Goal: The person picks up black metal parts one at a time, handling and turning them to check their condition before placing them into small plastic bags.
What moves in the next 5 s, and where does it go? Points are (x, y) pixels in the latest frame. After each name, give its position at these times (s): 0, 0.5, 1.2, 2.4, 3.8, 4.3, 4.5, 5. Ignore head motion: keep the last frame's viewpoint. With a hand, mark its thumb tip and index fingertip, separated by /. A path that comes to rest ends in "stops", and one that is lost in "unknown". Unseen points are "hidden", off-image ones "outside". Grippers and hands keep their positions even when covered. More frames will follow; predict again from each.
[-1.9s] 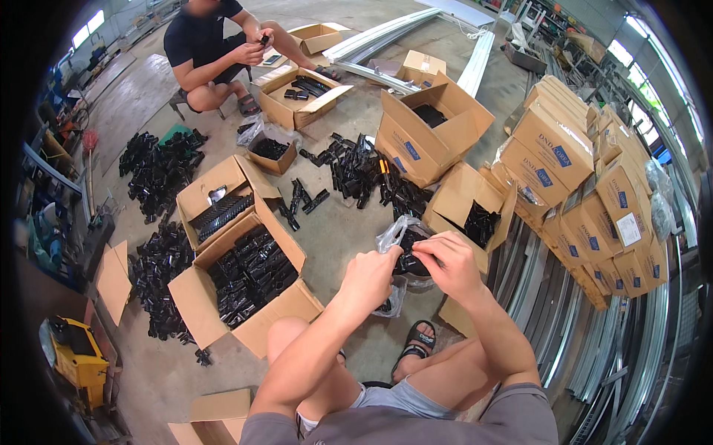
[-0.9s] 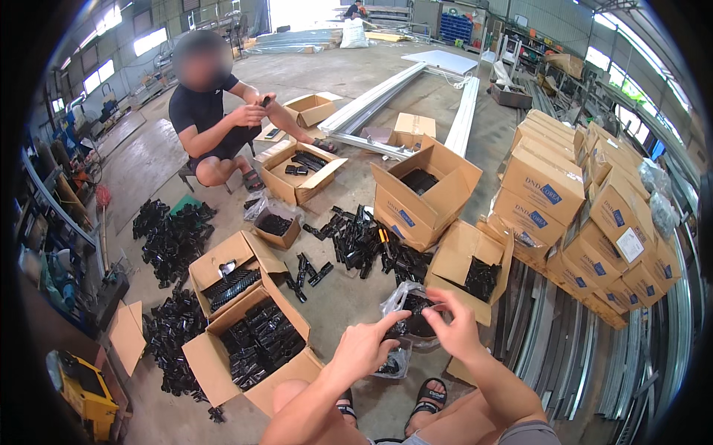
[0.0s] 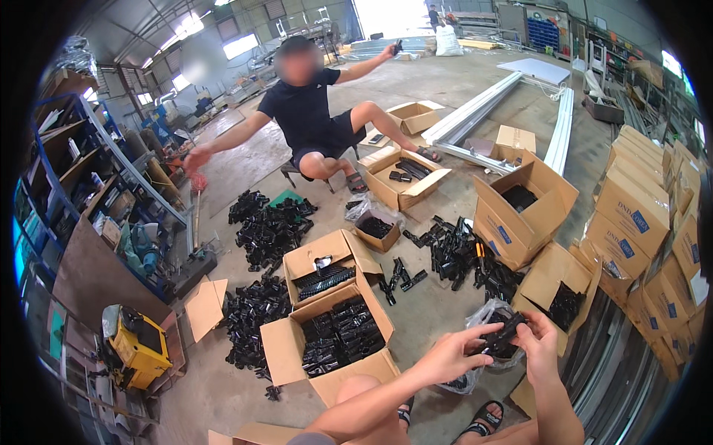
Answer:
black metal pipe joint: (501, 335) (500, 334) (477, 306) (480, 299) (494, 320) (503, 322) (500, 319) (497, 317)
left hand: (489, 362)/(500, 323) (490, 359)/(496, 322) (476, 325)/(471, 295) (484, 320)/(476, 290) (493, 349)/(487, 310) (494, 352)/(493, 314) (489, 350)/(489, 311) (487, 351)/(486, 313)
right hand: (520, 325)/(520, 312) (526, 312)/(514, 311) (448, 373)/(450, 369) (456, 384)/(457, 382) (510, 320)/(512, 313) (518, 320)/(517, 323) (511, 327)/(515, 325) (508, 327)/(514, 319)

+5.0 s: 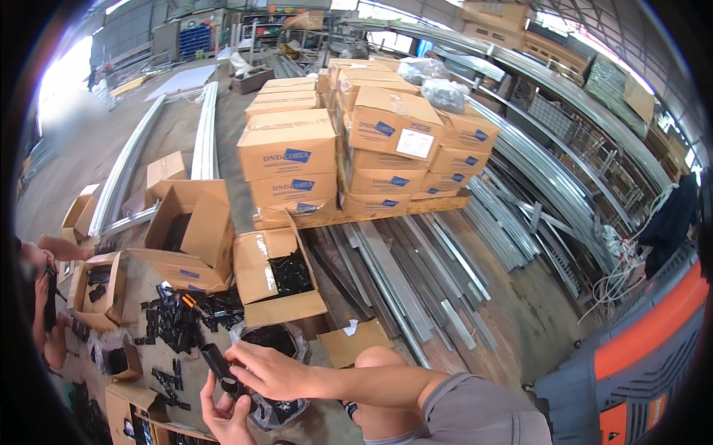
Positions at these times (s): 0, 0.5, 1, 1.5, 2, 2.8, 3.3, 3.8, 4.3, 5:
black metal pipe joint: (222, 370) (223, 372) (236, 376) outside outside hidden hidden hidden hidden hidden
black metal pipe joint: hidden hidden hidden hidden hidden hidden (178, 346) (195, 345) (234, 344) (261, 357)
left hand: (249, 398)/(215, 372) (248, 400)/(216, 373) (239, 401)/(223, 376) outside/(160, 444) outside (151, 434)/(145, 430) (202, 350)/(185, 348) (210, 350)/(206, 354) (233, 369)/(241, 361) (271, 389)/(256, 368)
right hand: (235, 371)/(232, 359) (235, 368)/(238, 363) (243, 366)/(258, 374) (262, 347)/(287, 369) (258, 354)/(274, 372) (259, 363)/(269, 378) (265, 384)/(267, 388) (265, 389)/(261, 385) (253, 346)/(246, 335) (268, 341)/(256, 343)

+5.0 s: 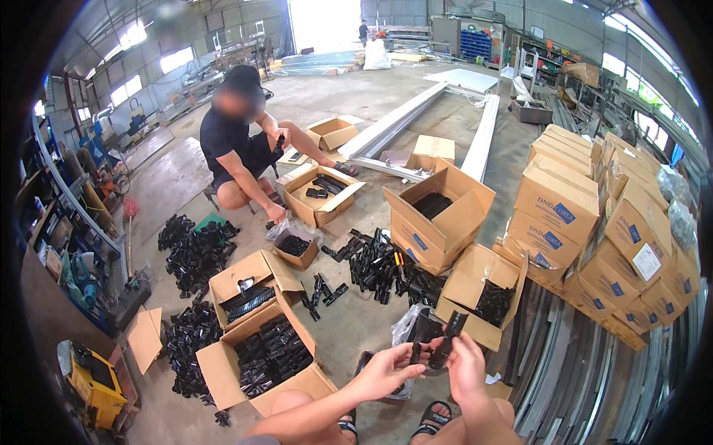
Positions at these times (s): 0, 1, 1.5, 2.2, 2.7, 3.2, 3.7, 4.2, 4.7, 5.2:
black metal pipe joint: (443, 340) (426, 349) (429, 352) (427, 356) (401, 330) (409, 336) (420, 337) (408, 333) (404, 343) (402, 344)
left hand: (426, 365)/(429, 345) (421, 382)/(427, 364) (423, 385)/(427, 363) (423, 386)/(423, 367) (392, 361)/(394, 341) (390, 353)/(392, 339) (402, 354)/(403, 340) (385, 350)/(385, 341) (385, 355)/(389, 345) (384, 356)/(386, 345)
right hand: (457, 335)/(446, 329) (435, 347)/(427, 341) (434, 349)/(432, 338) (429, 354)/(429, 344) (455, 329)/(448, 328) (433, 344)/(438, 338) (428, 348)/(435, 346) (442, 309)/(439, 306) (420, 342)/(421, 338) (418, 346)/(417, 339)

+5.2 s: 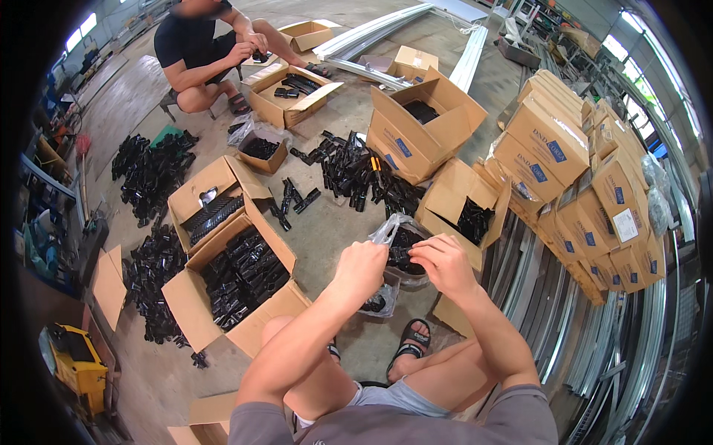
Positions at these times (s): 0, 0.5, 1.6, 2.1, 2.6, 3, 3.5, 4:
black metal pipe joint: (399, 257) (397, 236) (382, 208) (410, 221) (424, 241) (434, 244) stops
left hand: (375, 270)/(377, 257) (386, 267)/(396, 219) (382, 240)/(369, 196) (407, 257)/(397, 208) (421, 273)/(413, 224) (430, 276)/(423, 228) stops
right hand: (416, 259)/(416, 252) (432, 234)/(425, 240) (362, 294)/(363, 291) (448, 227)/(449, 219) (447, 239)/(451, 228) (454, 242)/(458, 233) (450, 244)/(450, 235) (455, 244)/(452, 248)

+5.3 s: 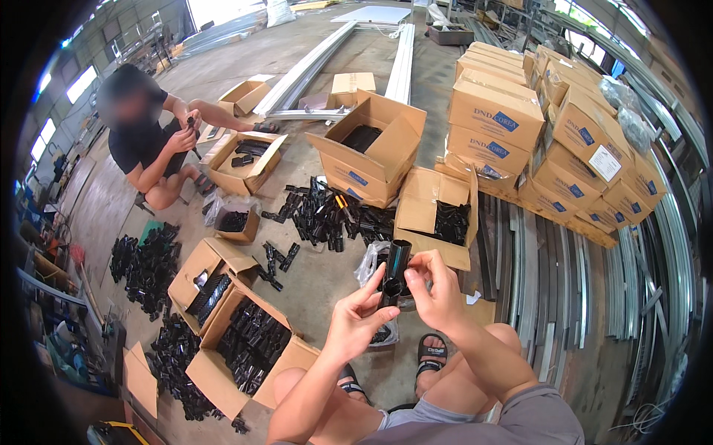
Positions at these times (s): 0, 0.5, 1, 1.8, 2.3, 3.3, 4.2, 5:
black metal pipe joint: (393, 277) (402, 278) (376, 278) (385, 293) (392, 298) (388, 295) (349, 272) (345, 276)
left hand: (397, 312)/(382, 265) (375, 309)/(392, 273) (369, 288)/(346, 262) (390, 313)/(383, 290) (399, 313)/(390, 294) (393, 324)/(381, 292) (346, 294)/(339, 261) (343, 295)/(338, 261)
right hand: (415, 265)/(416, 266) (437, 243)/(415, 268) (391, 290)/(390, 280) (393, 290)/(390, 279) (397, 293)/(394, 276) (395, 290)/(391, 267) (389, 280)/(396, 275) (386, 262)/(389, 260)

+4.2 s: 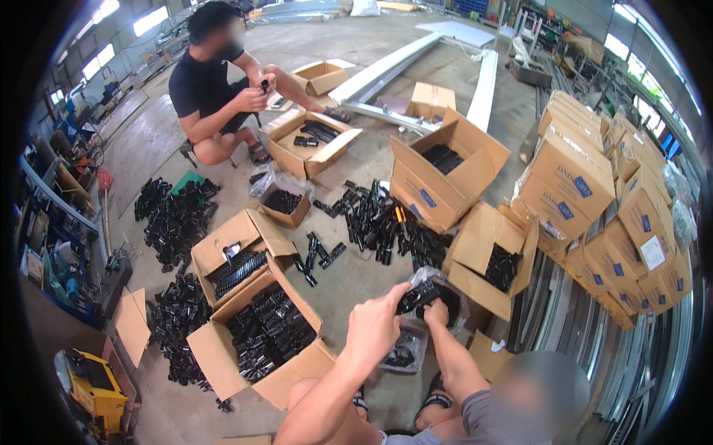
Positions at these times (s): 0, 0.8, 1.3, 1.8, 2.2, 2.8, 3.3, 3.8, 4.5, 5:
black metal pipe joint: (413, 299) (407, 302) (407, 307) (407, 308) (415, 299) (425, 302) (424, 302) (429, 302) (407, 285) (413, 273)
left hand: (402, 320)/(407, 286) (398, 320)/(405, 285) (396, 317)/(404, 284) (395, 321)/(402, 291) (410, 323)/(406, 290) (417, 324)/(421, 294) (416, 317)/(418, 291) (427, 328)/(426, 294) (411, 309)/(392, 271) (419, 300)/(404, 266)
right hand: (425, 306)/(432, 303) (429, 288)/(432, 287) (421, 300)/(427, 296) (419, 308)/(419, 306) (448, 283)/(447, 268) (449, 290)/(445, 273) (445, 285)/(442, 272) (447, 282)/(442, 275) (396, 348)/(398, 345) (395, 346)/(399, 344)

